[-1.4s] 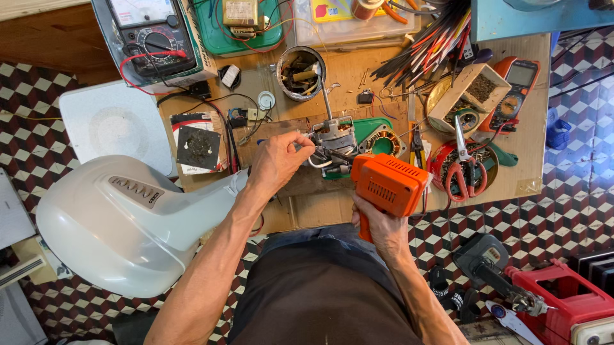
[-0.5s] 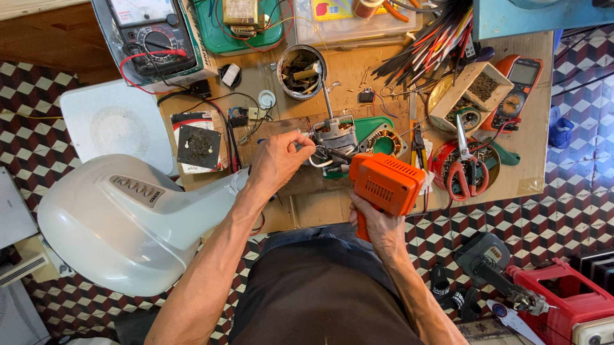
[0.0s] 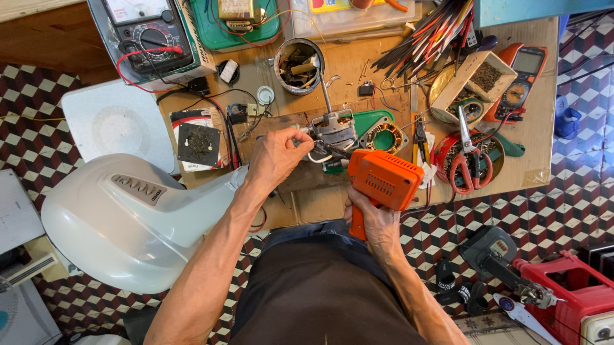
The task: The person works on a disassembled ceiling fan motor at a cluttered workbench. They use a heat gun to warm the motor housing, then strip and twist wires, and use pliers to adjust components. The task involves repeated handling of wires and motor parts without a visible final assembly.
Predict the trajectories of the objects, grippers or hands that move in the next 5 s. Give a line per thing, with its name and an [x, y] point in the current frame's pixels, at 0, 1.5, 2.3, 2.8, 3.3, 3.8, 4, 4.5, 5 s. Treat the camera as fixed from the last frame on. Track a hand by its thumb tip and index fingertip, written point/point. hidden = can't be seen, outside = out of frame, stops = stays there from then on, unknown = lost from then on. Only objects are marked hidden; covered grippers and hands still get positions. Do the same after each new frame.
orange soldering gun: [382, 182] [458, 224] [534, 146] [514, 136] [552, 142] stops
blue spool of solder wire: hidden hidden [217, 226] [353, 146] [454, 87] stops
left hand: [310, 146]/[307, 144] [306, 145]/[303, 141] [172, 200]/[180, 175] [468, 126]/[459, 112] [465, 152]/[446, 135] [301, 143]/[303, 136] [305, 146]/[300, 137] [319, 167]/[304, 153] [315, 164]/[308, 152]
right hand: [351, 191]/[351, 192] [426, 221]/[439, 214] [528, 163]/[555, 159] [511, 163]/[539, 153] [517, 182]/[524, 170] [358, 180]/[353, 172] [342, 172]/[340, 166] [330, 158]/[332, 147] [327, 162]/[330, 154]

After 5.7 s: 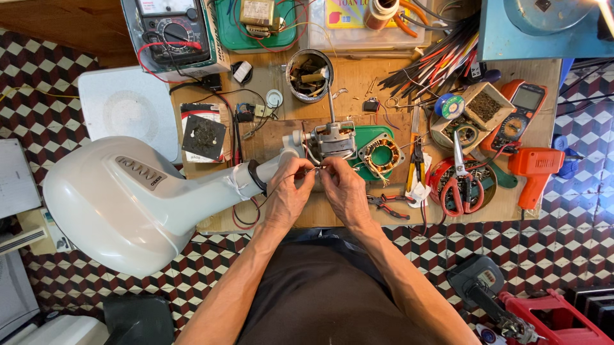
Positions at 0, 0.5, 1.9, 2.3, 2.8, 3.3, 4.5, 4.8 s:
thin black wire: [291, 175] [290, 196] [287, 203] [284, 199] [279, 192] [281, 169] [280, 172] [277, 173]
left hand: [312, 173]/[307, 167] [314, 177]/[310, 174] [303, 181]/[297, 179] [300, 175]/[295, 171] [300, 171]/[295, 166] [306, 161]/[303, 156] [302, 159]/[298, 154] [301, 158]/[300, 152]
right hand: [322, 172]/[326, 162] [329, 164]/[326, 178] [320, 163]/[316, 175] [315, 167]/[311, 175] [315, 169]/[317, 162] [315, 161]/[311, 151] [312, 158]/[308, 147] [311, 158]/[311, 148]

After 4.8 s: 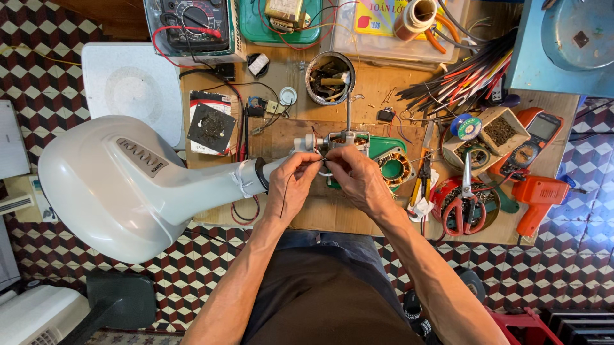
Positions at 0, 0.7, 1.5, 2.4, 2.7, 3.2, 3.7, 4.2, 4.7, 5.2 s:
thin black wire: [291, 177] [291, 166] [289, 164] hidden hidden hidden hidden [366, 189] [368, 198] [366, 190]
left hand: [318, 164]/[317, 158] [315, 164]/[312, 158] [312, 167]/[315, 166] [329, 160]/[329, 156] [327, 160]/[323, 155] [329, 152]/[325, 149] [334, 149]/[335, 148] [341, 163]/[349, 152] [328, 185]/[328, 182] [337, 179]/[342, 173]
right hand: [329, 167]/[331, 157] [334, 172]/[327, 159] [334, 175]/[329, 160] [342, 166]/[336, 160] [339, 166]/[337, 161] [339, 161]/[334, 164] [333, 180]/[345, 167] [351, 189]/[356, 179] stops

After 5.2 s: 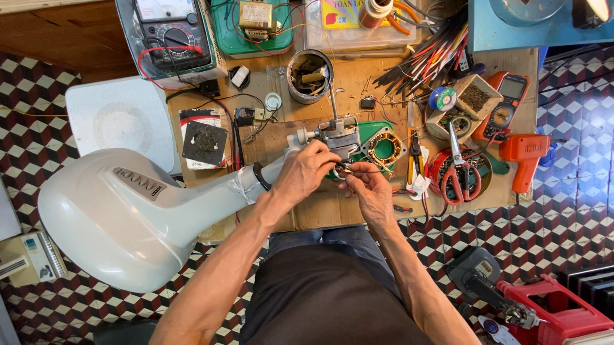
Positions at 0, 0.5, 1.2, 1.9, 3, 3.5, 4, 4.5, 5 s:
thin black wire: [363, 172] [364, 170] [368, 170] [364, 175] [339, 204] hidden hidden hidden hidden
left hand: [334, 166]/[338, 159] [340, 169]/[341, 160] [342, 167]/[344, 159] [336, 166]/[336, 158] [319, 163]/[318, 167] [316, 166]/[314, 171] [318, 163]/[317, 172] [322, 157]/[322, 167] [321, 158]/[320, 166]
right hand: [350, 177]/[350, 169] [351, 177]/[355, 169] [346, 176]/[351, 165] [352, 177]/[347, 172] [329, 184]/[332, 176] [335, 167]/[329, 161] [329, 163]/[325, 162] [330, 151]/[328, 153] [329, 152]/[325, 154]

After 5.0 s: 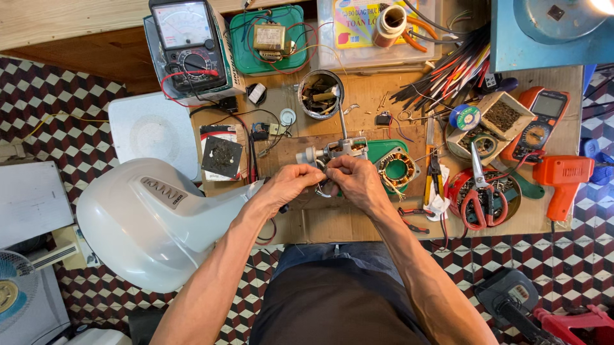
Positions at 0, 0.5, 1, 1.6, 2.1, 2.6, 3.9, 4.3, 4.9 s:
thin black wire: hidden hidden hidden [310, 221] [338, 214] [316, 220] [335, 214] stops
left hand: [321, 176]/[321, 183] [323, 174]/[322, 182] [324, 167]/[322, 177] [327, 165]/[327, 173] [328, 164]/[327, 173] [326, 160]/[326, 167] [332, 161]/[334, 167] [332, 163]/[330, 173] [326, 170]/[335, 173]
right hand: [330, 170]/[326, 171] [339, 157]/[337, 161] [331, 167]/[328, 166] [336, 160]/[333, 156] [335, 157]/[333, 153] [335, 160]/[333, 158] [330, 184]/[335, 186] stops

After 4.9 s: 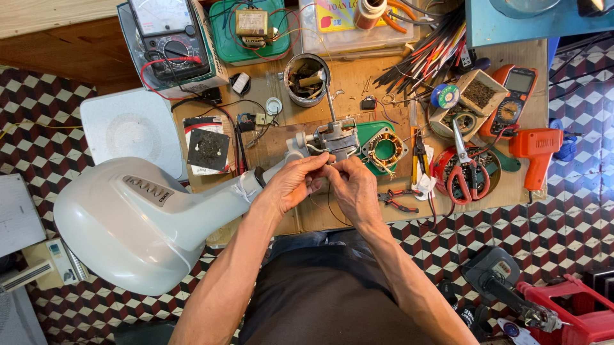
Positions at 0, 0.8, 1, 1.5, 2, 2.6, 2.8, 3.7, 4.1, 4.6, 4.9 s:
thin black wire: [328, 199] [300, 205] [300, 205] [315, 208] [315, 203] [351, 204] [351, 204] [336, 196] [341, 198] [343, 190] [343, 192]
left hand: [321, 156]/[329, 159] [318, 164]/[320, 169] [320, 165]/[317, 168] [315, 158]/[311, 157] [308, 167]/[320, 173] [326, 180]/[332, 174] [328, 177]/[334, 173] [328, 172]/[331, 170] [330, 175]/[335, 168] [327, 171]/[334, 169] [332, 174]/[329, 175]
right hand: [325, 169]/[332, 170] [329, 151]/[325, 149] [329, 151]/[327, 149] [332, 150]/[329, 147] [321, 169]/[332, 175] [346, 174]/[342, 179] [347, 173]/[342, 178] [342, 151]/[342, 154] [339, 153]/[340, 154] [338, 156]/[339, 155] [333, 170]/[341, 163]

